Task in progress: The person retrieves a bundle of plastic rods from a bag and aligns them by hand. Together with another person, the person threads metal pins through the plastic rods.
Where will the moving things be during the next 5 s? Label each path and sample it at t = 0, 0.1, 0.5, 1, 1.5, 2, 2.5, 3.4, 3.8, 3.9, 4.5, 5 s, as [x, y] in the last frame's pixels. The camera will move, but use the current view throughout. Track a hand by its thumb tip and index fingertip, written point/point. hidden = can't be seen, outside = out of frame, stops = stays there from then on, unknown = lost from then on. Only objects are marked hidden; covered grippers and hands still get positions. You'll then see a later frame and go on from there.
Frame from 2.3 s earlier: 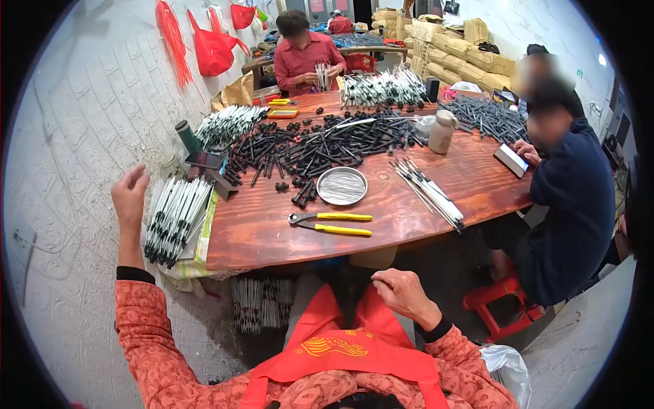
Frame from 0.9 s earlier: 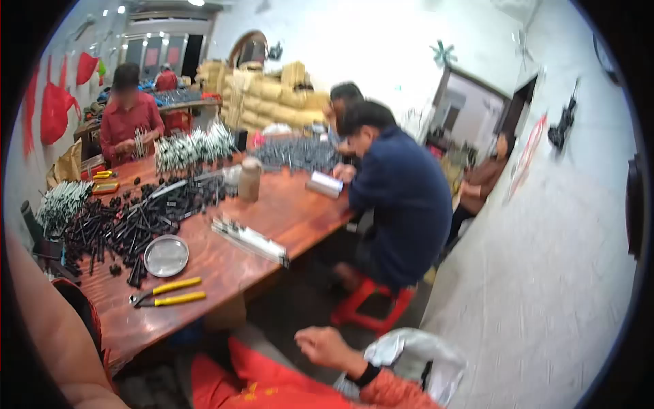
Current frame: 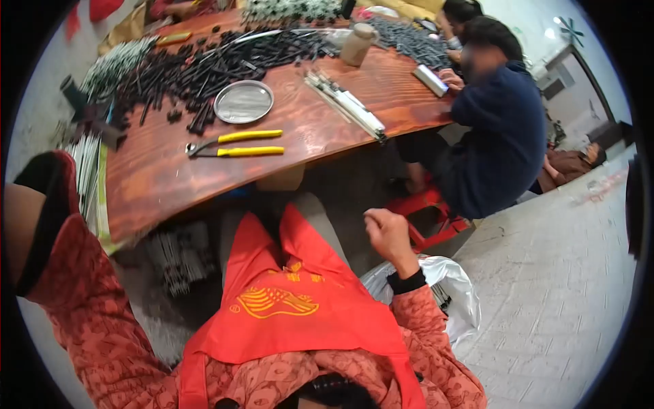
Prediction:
small bundle of white rods: [345, 104] [345, 104] [339, 99] [330, 96] [341, 105] stops
left hand: [102, 201]/outside [126, 190]/outside [269, 70]/outside [334, 41]/outside [335, 151]/[340, 130] [361, 268]/[360, 266] [423, 286]/[414, 265] [431, 284]/[440, 273] [428, 287]/[438, 275] [429, 286]/[437, 275] [424, 284]/[431, 271] [421, 272]/[428, 260]
right hand: [370, 220]/[368, 216] [376, 203]/[374, 197] [357, 112]/[366, 109] [343, 118]/[349, 104] [480, 233]/[485, 237] [427, 311]/[430, 309] [424, 298]/[429, 293] [399, 317]/[411, 293] [403, 315]/[415, 294] [396, 320]/[410, 297] [400, 317]/[409, 302] [417, 317]/[423, 301]

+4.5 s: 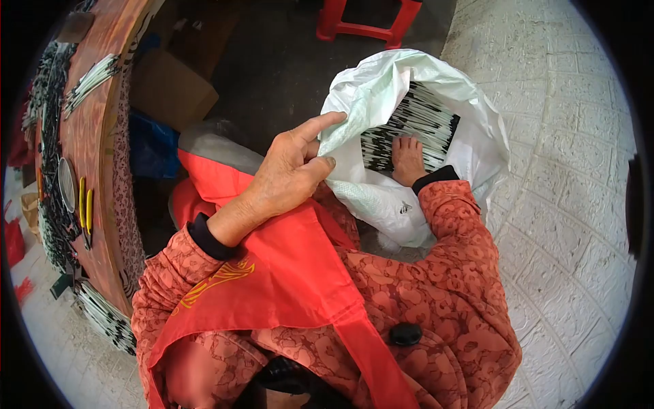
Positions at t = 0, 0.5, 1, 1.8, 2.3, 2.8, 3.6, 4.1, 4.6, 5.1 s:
white woven sack: [411, 146] [406, 142] [414, 146] [408, 168] [298, 152] stops
large bundle of white rods with black joints: [407, 138] [398, 139] [422, 140] hidden hidden hidden hidden [25, 164] [62, 131] [70, 96]
left hand: [326, 164]/[340, 123] [304, 149]/[318, 107] [311, 153]/[316, 112] [261, 240]/[282, 226] [55, 345]/[19, 185] [35, 246]/[57, 173] unknown
right hand: [399, 161]/[398, 137] [415, 161]/[413, 131] [438, 173]/[447, 140] unknown

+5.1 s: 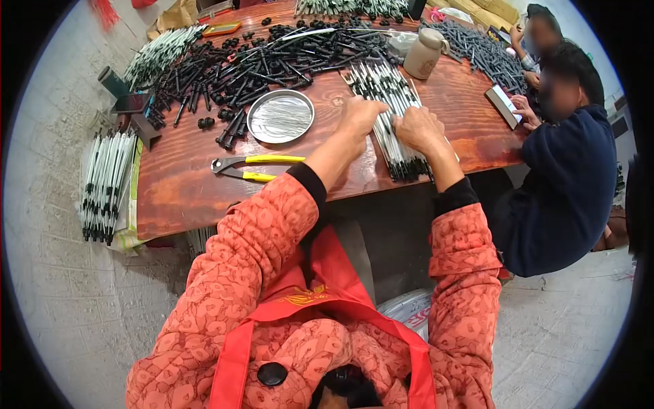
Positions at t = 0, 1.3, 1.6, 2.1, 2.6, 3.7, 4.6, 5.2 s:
large bundle of white rods with black joints: [390, 115] [386, 145] stops
handful of white jointed rods: hidden [402, 104] [430, 106] [474, 197] [306, 202] [187, 270] [161, 248] [214, 230]
left hand: [385, 106]/[382, 104] [287, 225]/[296, 209] [273, 201]/[282, 187] [282, 174]/[309, 171] [261, 180]/[272, 168] [166, 258]/[164, 227] [147, 239]/[152, 209] [209, 201]/[226, 187]
right hand: [393, 119]/[408, 120] [409, 106]/[411, 103] [441, 122]/[439, 111] [487, 231]/[465, 209] [337, 220]/[337, 225] [296, 283]/[283, 268] [375, 123]/[383, 115] [412, 141]/[409, 131]

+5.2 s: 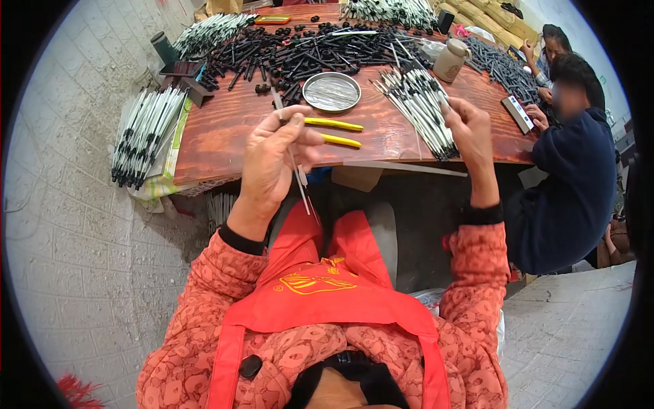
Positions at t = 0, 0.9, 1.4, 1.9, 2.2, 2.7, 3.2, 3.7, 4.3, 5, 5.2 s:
handful of white jointed rods: [289, 143] [219, 121] [223, 136] [235, 121] [255, 121] [301, 108] [295, 121] [277, 125] [284, 100] [225, 119] [241, 127]
white rod with black joints: hidden hidden hidden [422, 95] [447, 89] [449, 114] [448, 112] [328, 107] [307, 101] hidden hidden
left hand: [295, 115]/[309, 110] [177, 109]/[202, 84] [195, 109]/[224, 103] [225, 95]/[244, 89] [248, 85]/[263, 83] [310, 74]/[324, 74] [290, 82]/[309, 80] [287, 97]/[291, 78] [288, 78]/[298, 48] [196, 92]/[218, 64] [223, 109]/[248, 84]
right hand: [444, 108]/[442, 104] [400, 110]/[400, 109] [418, 109]/[419, 109] [422, 98]/[426, 97] [444, 91]/[441, 91] [454, 128]/[450, 131] [457, 124]/[458, 148] [324, 126]/[324, 134] [310, 115]/[306, 132] [400, 116]/[409, 112] [405, 112]/[411, 112]

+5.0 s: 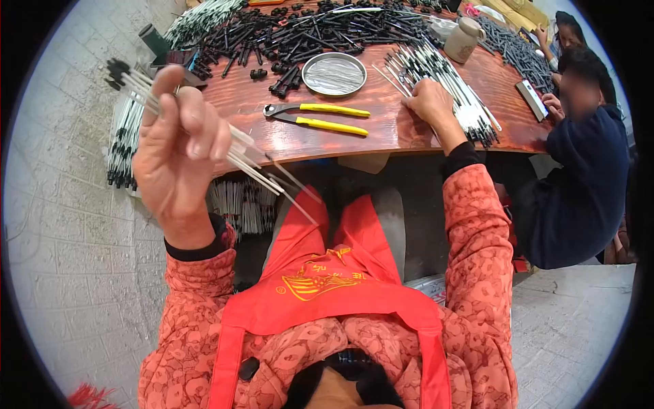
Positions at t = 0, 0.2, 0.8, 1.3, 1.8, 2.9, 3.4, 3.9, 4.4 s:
handful of white jointed rods: [199, 128] [220, 136] [210, 199] [222, 195] [246, 165] [278, 144] [213, 145] [242, 131] [316, 116]
white rod with black joints: hidden hidden hidden hidden [474, 43] [314, 128] [266, 126] [280, 134] hidden
white rod with black joints: hidden hidden hidden hidden hidden hidden hidden [452, 74] [411, 98]
left hand: [162, 101]/[183, 64] [197, 116]/[223, 82] [194, 191]/[211, 148] [208, 187]/[231, 142] [241, 144]/[264, 109] [271, 92]/[288, 75] [172, 117]/[205, 95] [232, 96]/[254, 82] [329, 78]/[346, 69]
right hand: [411, 100]/[420, 95] [415, 96]/[422, 95] [412, 90]/[427, 91] [421, 85]/[426, 86] [474, 40]/[463, 39] [319, 140]/[313, 153] [426, 97]/[430, 95] [461, 87]/[456, 92] [437, 137]/[440, 135]

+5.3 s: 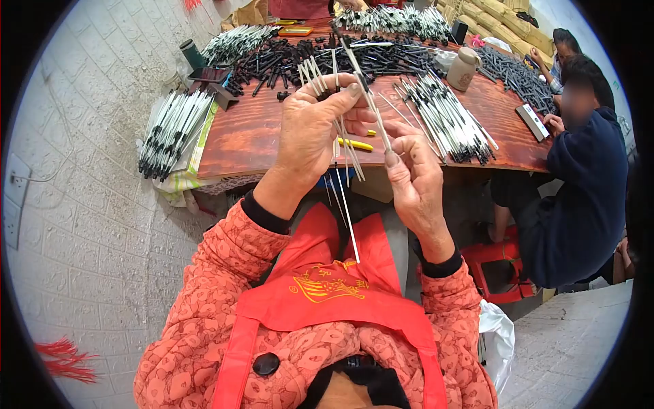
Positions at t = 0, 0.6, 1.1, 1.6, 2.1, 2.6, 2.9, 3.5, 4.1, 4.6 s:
handful of white jointed rods: [332, 115] [339, 112] [324, 94] [262, 124] [289, 105] [281, 99] [292, 98] [301, 107] [279, 87] [297, 87]
white rod with black joints: [376, 115] [367, 122] [373, 111] [332, 121] [333, 109] [317, 108] [324, 124] [334, 139] hidden hidden
white rod with black joints: hidden hidden hidden hidden hidden [450, 89] [506, 77] hidden [371, 79] [350, 94]
left hand: [351, 86]/[357, 81] [363, 95]/[367, 79] [327, 54]/[329, 49] [223, 68]/[252, 40] [289, 81]/[316, 70] [281, 79]/[296, 69] [293, 75]/[308, 67] [305, 75]/[318, 65] [290, 56]/[298, 47] [300, 62]/[305, 44]
right hand: [389, 157]/[392, 149] [362, 164]/[363, 159] [354, 176]/[361, 154] [367, 237]/[368, 235] [432, 118]/[436, 117] [450, 91]/[447, 92] [505, 78]/[503, 67] unknown

